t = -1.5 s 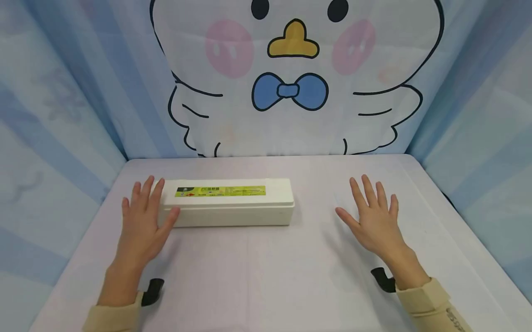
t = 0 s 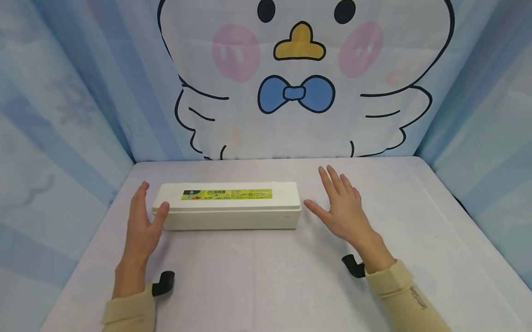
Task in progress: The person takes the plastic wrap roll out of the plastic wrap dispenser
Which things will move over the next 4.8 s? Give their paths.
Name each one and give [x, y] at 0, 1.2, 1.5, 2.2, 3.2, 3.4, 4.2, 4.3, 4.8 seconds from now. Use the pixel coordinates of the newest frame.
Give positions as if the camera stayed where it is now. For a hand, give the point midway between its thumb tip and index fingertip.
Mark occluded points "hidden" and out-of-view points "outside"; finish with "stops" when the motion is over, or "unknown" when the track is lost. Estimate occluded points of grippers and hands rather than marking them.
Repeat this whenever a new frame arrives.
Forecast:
white dispenser lid with green label: [228, 196] [228, 196] [228, 196] [225, 196] [239, 181] [250, 180] [283, 171] [287, 172] [299, 172]
left hand: [161, 191] [165, 196] [163, 198] [167, 199] [171, 198] [172, 199] [178, 200] stops
right hand: [314, 184] [275, 185] [266, 189] [261, 195] [277, 187] [287, 188] [320, 186] [323, 186] [334, 187]

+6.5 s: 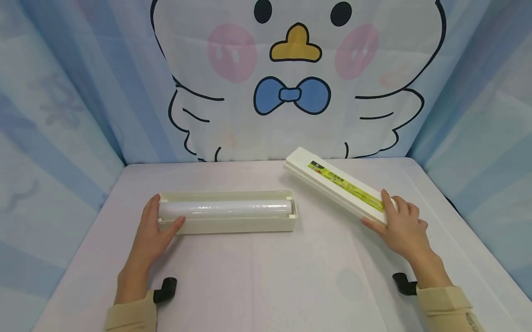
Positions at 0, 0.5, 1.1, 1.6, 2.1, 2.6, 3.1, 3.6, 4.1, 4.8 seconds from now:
white dispenser lid with green label: [344, 187] [351, 190] [358, 194] [359, 197] [357, 202] [357, 206] stops
right hand: [372, 204] [378, 208] [384, 213] [386, 216] [383, 223] [381, 226] [380, 226] [373, 213] [357, 203] [332, 192]

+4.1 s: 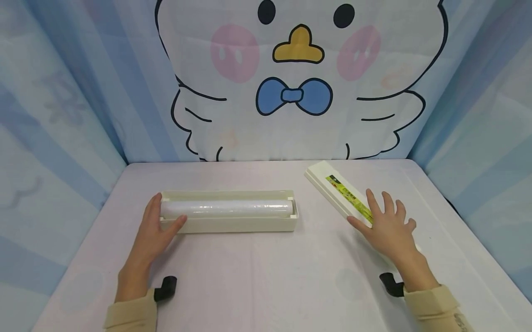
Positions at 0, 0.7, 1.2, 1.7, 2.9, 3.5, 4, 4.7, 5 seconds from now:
right hand: [358, 204] [334, 192] [319, 190] [302, 189] [276, 197] [271, 203] [267, 205] stops

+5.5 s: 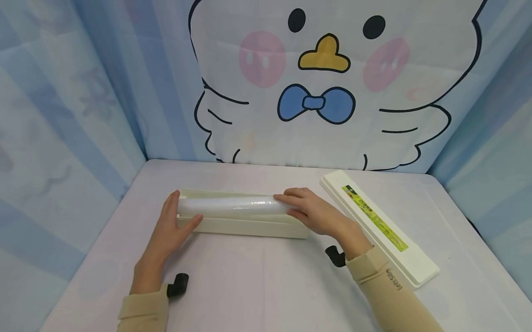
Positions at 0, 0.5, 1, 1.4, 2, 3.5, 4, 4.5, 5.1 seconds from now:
plastic wrap roll: [244, 206] [244, 205] [244, 206] [243, 204] [243, 205] [244, 204] [249, 202] [257, 202] [266, 195]
right hand: [283, 205] [282, 201] [272, 204] [273, 206] [273, 207] [274, 207] [281, 205] [289, 207] [300, 203]

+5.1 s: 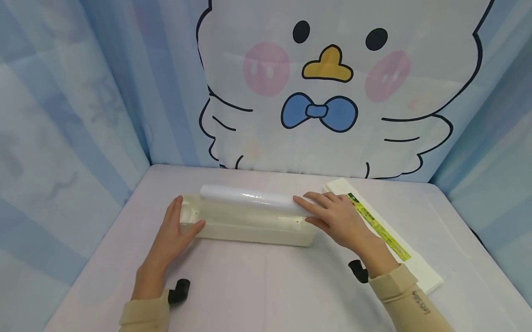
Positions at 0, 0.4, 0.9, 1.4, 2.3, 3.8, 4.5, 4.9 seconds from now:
plastic wrap roll: [269, 201] [275, 199] [284, 195] [293, 196] [313, 193] [349, 203] [354, 210] [355, 215]
right hand: [302, 210] [307, 209] [316, 207] [323, 210] [342, 212] [372, 223] [377, 230] [376, 232]

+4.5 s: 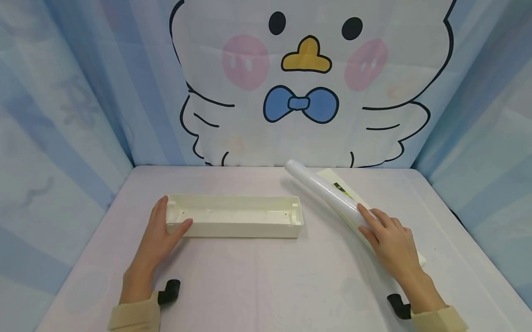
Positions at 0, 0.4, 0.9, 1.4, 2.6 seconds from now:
plastic wrap roll: [338, 200] [340, 205] [339, 209] [340, 212] [334, 221]
right hand: [361, 218] [360, 221] [360, 223] [360, 226] [350, 243]

